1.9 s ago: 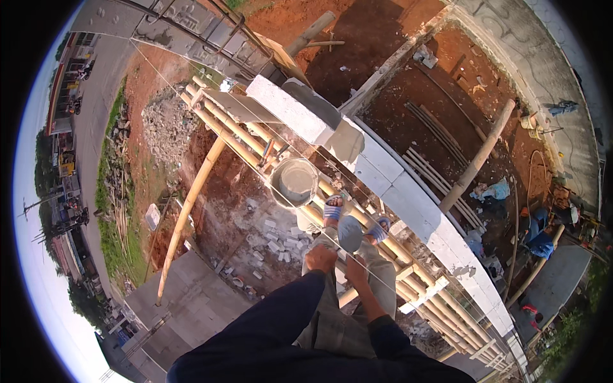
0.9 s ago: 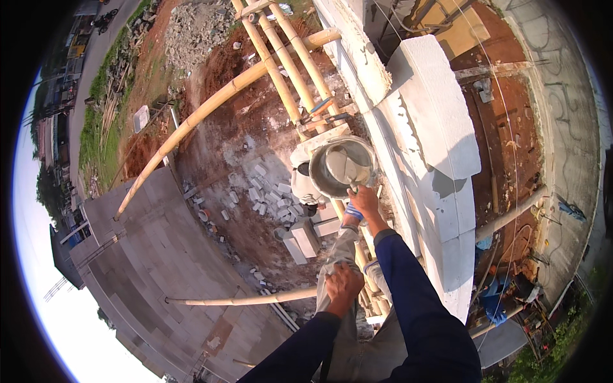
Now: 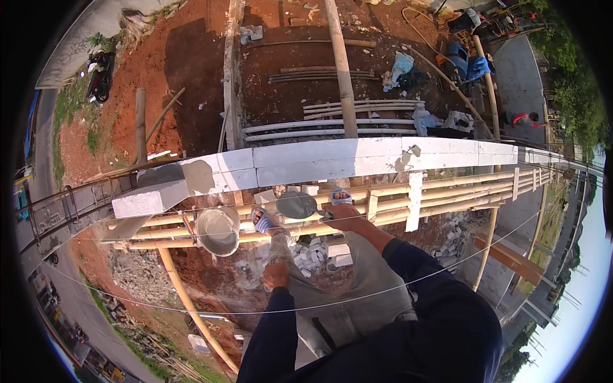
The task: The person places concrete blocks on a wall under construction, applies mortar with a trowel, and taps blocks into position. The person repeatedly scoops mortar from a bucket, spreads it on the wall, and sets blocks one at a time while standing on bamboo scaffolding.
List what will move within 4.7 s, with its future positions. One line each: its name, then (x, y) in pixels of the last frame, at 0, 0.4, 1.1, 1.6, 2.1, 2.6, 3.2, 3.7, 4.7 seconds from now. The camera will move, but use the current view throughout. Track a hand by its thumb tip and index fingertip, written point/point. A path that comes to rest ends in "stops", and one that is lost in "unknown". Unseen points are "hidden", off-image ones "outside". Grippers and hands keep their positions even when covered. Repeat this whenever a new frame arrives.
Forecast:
round-bladed trowel with green handle: (301, 206) (407, 174) (424, 168) (436, 167) (441, 169) (421, 172) (392, 161) (389, 176) (385, 166)
left hand: (280, 260)/(276, 268) (279, 260)/(270, 268) (275, 263)/(264, 268) (276, 262)/(265, 268) (271, 262)/(258, 266) (274, 263)/(263, 270) (276, 263)/(265, 270) (278, 262)/(269, 271) (280, 263)/(270, 271)
right hand: (322, 222)/(330, 213) (405, 198)/(410, 202) (416, 191)/(419, 189) (426, 186)/(430, 185) (429, 187)/(435, 186) (415, 189)/(410, 194) (382, 177)/(378, 185) (373, 195)/(373, 197) (384, 184)/(379, 189)

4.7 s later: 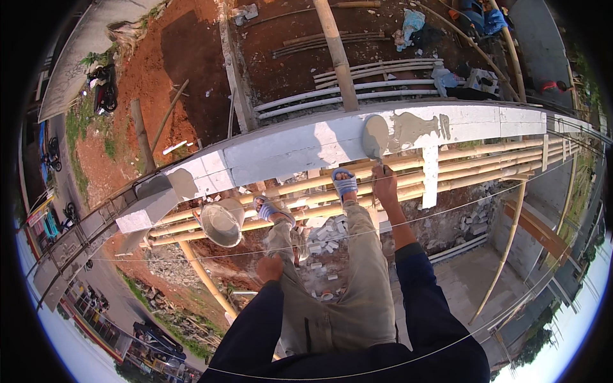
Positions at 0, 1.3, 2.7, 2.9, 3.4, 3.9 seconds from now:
round-bladed trowel with green handle: (375, 140) (231, 214) (233, 199) (207, 174) (177, 178) (200, 178)
left hand: (277, 256)/(270, 263) (290, 253)/(287, 258) (292, 294)/(289, 307) (302, 304)/(295, 315) (311, 304)/(299, 312) (302, 303)/(295, 315)
right hand: (376, 163)/(372, 168) (242, 225)/(242, 218) (250, 212)/(256, 203) (232, 191)/(238, 184) (185, 190)/(179, 182) (219, 197)/(216, 183)

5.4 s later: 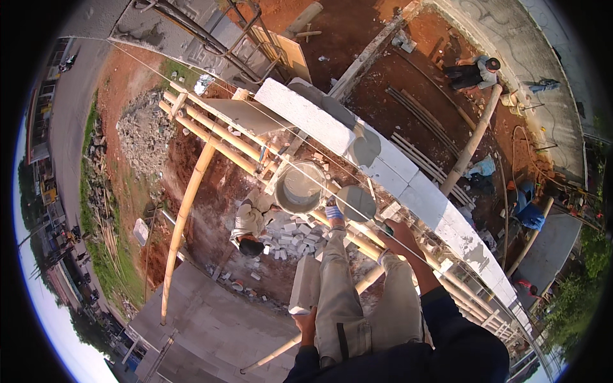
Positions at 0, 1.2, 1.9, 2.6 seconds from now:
round-bladed trowel with green handle: (359, 206) (315, 96) (380, 138) (310, 205)
right hand: (377, 235)/(384, 229) (331, 114)/(334, 107) (389, 175)/(390, 180) (319, 221)/(326, 216)

